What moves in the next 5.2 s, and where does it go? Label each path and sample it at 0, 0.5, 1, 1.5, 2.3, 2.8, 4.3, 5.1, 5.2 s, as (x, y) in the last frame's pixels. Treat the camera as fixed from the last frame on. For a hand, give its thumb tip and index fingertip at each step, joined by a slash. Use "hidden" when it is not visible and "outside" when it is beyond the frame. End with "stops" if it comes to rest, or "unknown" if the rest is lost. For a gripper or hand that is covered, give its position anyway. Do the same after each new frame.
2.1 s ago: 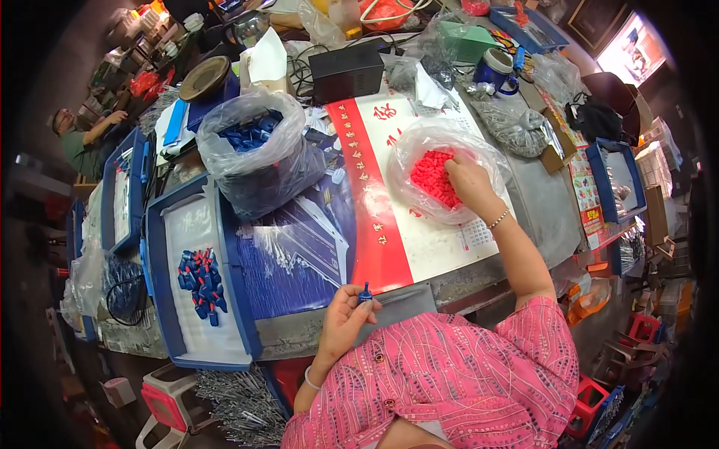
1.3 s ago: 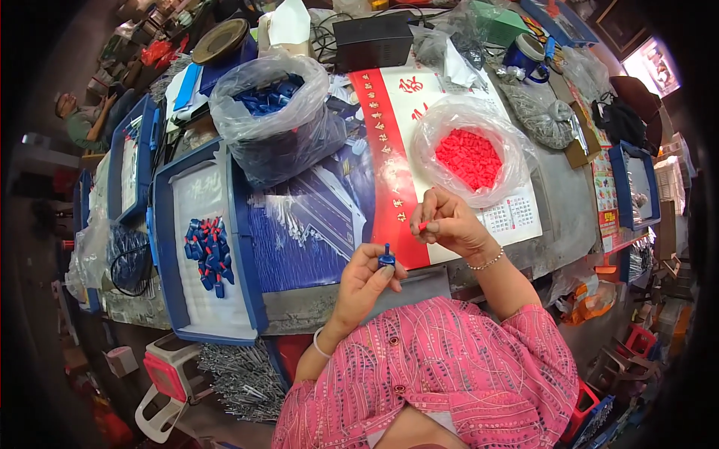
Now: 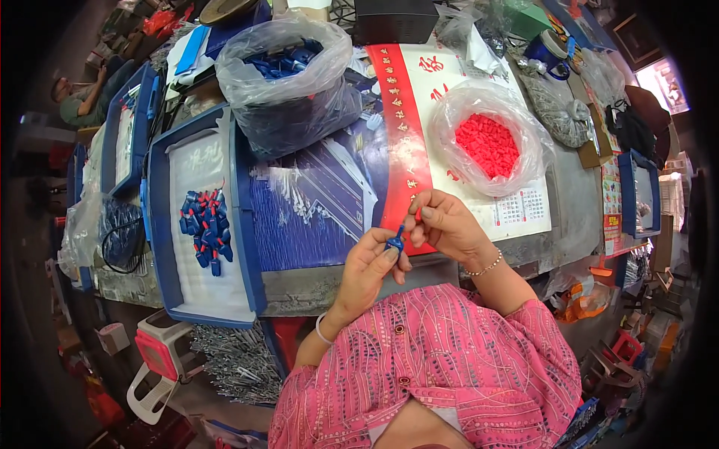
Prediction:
blue plastic part with stem: (394, 244) (397, 246) (389, 244) (382, 247) (387, 249) (390, 251) (393, 280) (395, 271) (394, 269)
right hand: (422, 214)/(413, 212) (420, 208)/(407, 209) (409, 216)/(402, 213) (399, 230)/(403, 218) (411, 221)/(402, 219) (408, 231)/(402, 226) (407, 290)/(414, 281) (392, 276)/(398, 273) (392, 272)/(399, 273)

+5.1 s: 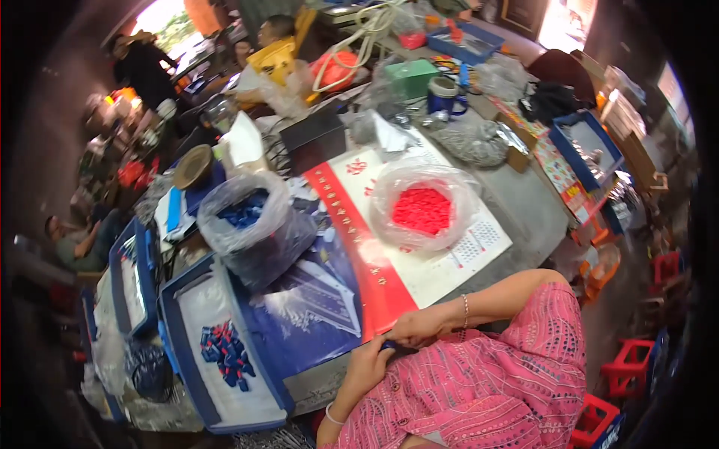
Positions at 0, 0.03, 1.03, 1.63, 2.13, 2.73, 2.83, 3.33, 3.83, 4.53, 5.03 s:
blue plastic part with stem: (389, 345) (387, 343) (383, 346) (385, 341) (380, 347) (381, 345) (381, 347) (379, 342) (243, 363) hidden hidden
left hand: (388, 350)/(389, 337) (388, 349)/(387, 336) (390, 352)/(390, 344) (389, 347)/(382, 334) (383, 352)/(388, 341) (386, 350)/(382, 339) (386, 354)/(386, 340) (385, 345)/(376, 334) (255, 364)/(247, 357) (326, 364)/(326, 357) (354, 356)/(355, 345)
right hand: (385, 348)/(392, 345) (384, 345)/(393, 344) (395, 342)/(399, 331) (384, 327)/(398, 338) (397, 342)/(387, 331) (387, 338)/(394, 335) (396, 341)/(389, 329) (380, 327)/(398, 344) (385, 325)/(394, 331) (321, 253)/(322, 251) (252, 211)/(250, 209)

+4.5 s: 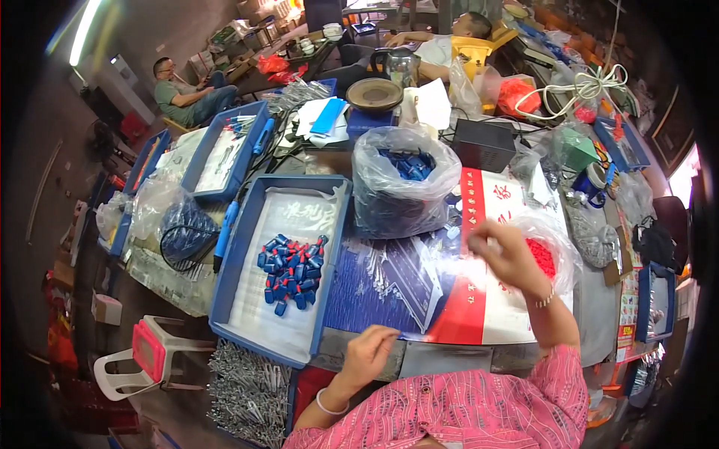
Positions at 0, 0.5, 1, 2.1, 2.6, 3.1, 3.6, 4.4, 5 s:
blue plastic part with stem: hidden hidden (433, 151) (415, 306) (441, 310) (429, 326) (436, 334) (451, 334) (450, 339)
small red cap: hidden hidden hidden hidden hidden hidden hidden (487, 308) (469, 315)
left hand: (389, 338)/(394, 333) (407, 346)/(415, 338) (414, 342)/(420, 334) (416, 318)/(419, 306) (439, 320)/(437, 299) (427, 322)/(436, 315) (439, 337)/(440, 327) (451, 338)/(452, 328) (449, 340)/(453, 331)
right hand: (471, 247)/(471, 245) (408, 167)/(406, 164) (429, 137)/(430, 128) (439, 174)/(438, 161) (453, 308)/(452, 306) (532, 285)/(532, 281) (521, 268)/(524, 265) (492, 312)/(485, 301) (477, 311)/(471, 311)

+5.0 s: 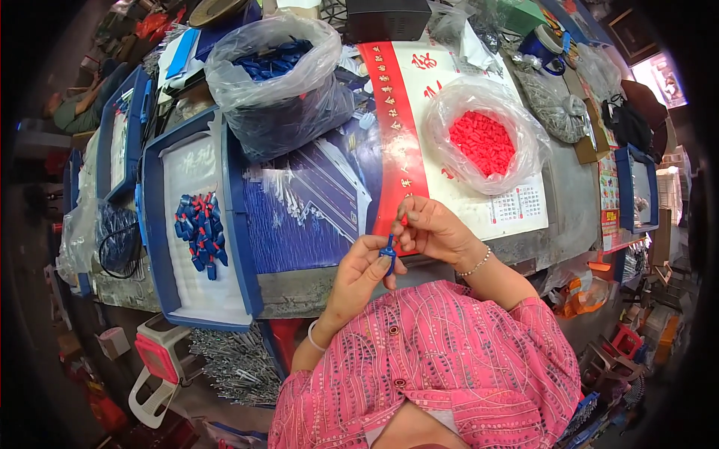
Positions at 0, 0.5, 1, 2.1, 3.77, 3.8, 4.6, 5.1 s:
blue plastic part with stem: (388, 256) (378, 253) (386, 253) (393, 272) (400, 274) (400, 275) (395, 263) (386, 261)
left hand: (386, 258)/(389, 244) (377, 254)/(381, 240) (383, 254)/(386, 243) (392, 280)/(395, 266) (396, 278)/(402, 277) (396, 278)/(401, 276) (396, 269)/(397, 265) (384, 264)/(388, 257)
right hand: (412, 215)/(405, 215) (398, 233)/(400, 223) (404, 225)/(395, 221) (420, 271)/(411, 255) (417, 280)/(421, 266) (416, 281)/(421, 266) (403, 268)/(415, 263) (394, 270)/(402, 255)

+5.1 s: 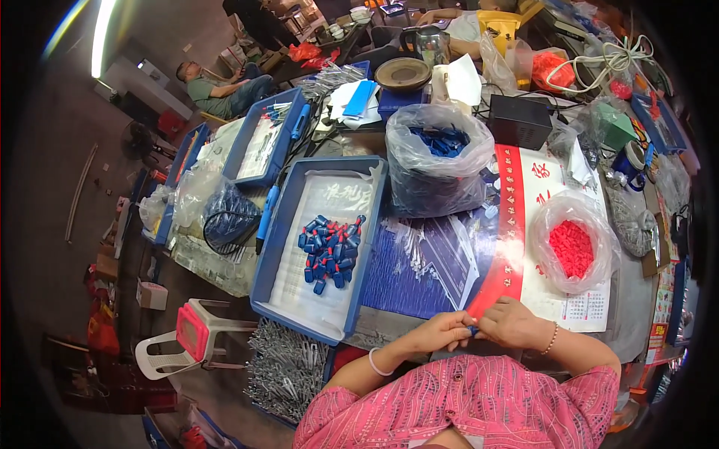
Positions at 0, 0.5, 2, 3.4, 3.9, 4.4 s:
blue plastic part with stem: (472, 330) (467, 326) (465, 329) (326, 298) stops
small red cap: hidden hidden (477, 327) (325, 309) stops
left hand: (470, 332)/(473, 328) (466, 333)/(468, 324) (467, 333)/(467, 321) (411, 305)/(407, 295) (435, 330)/(446, 324) (436, 321)/(446, 314)
right hand: (477, 338)/(487, 328) (477, 313)/(485, 333) (479, 320)/(483, 335) (486, 321)/(490, 319) (459, 132)/(461, 130) (447, 130)/(447, 127)

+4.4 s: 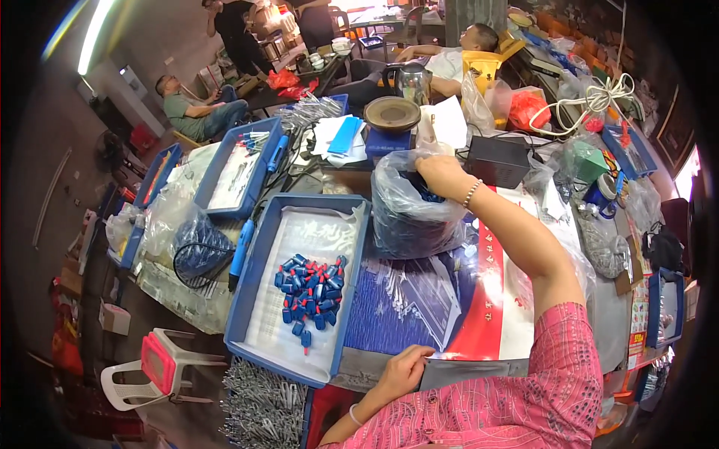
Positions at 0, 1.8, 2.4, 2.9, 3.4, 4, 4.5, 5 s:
blue plastic part with stem: hidden (447, 354) (475, 345) (475, 349) (473, 352) (472, 360) (471, 367) (470, 377)
small red cap: hidden hidden (505, 327) (493, 338) (493, 340) hidden hidden hidden
left hand: (420, 359)/(430, 351) (440, 352)/(450, 346) (470, 346)/(475, 340) (470, 352)/(476, 347) (469, 354)/(475, 349) (469, 365)/(473, 359) (470, 371)/(475, 365) (469, 378)/(473, 371)
right hand: (428, 172)/(428, 169) (541, 277)/(544, 276) (509, 331)/(505, 324) (496, 342)/(494, 332) (495, 347)/(493, 339) (490, 363)/(491, 354) (492, 373)/(496, 358) (483, 384)/(486, 387)

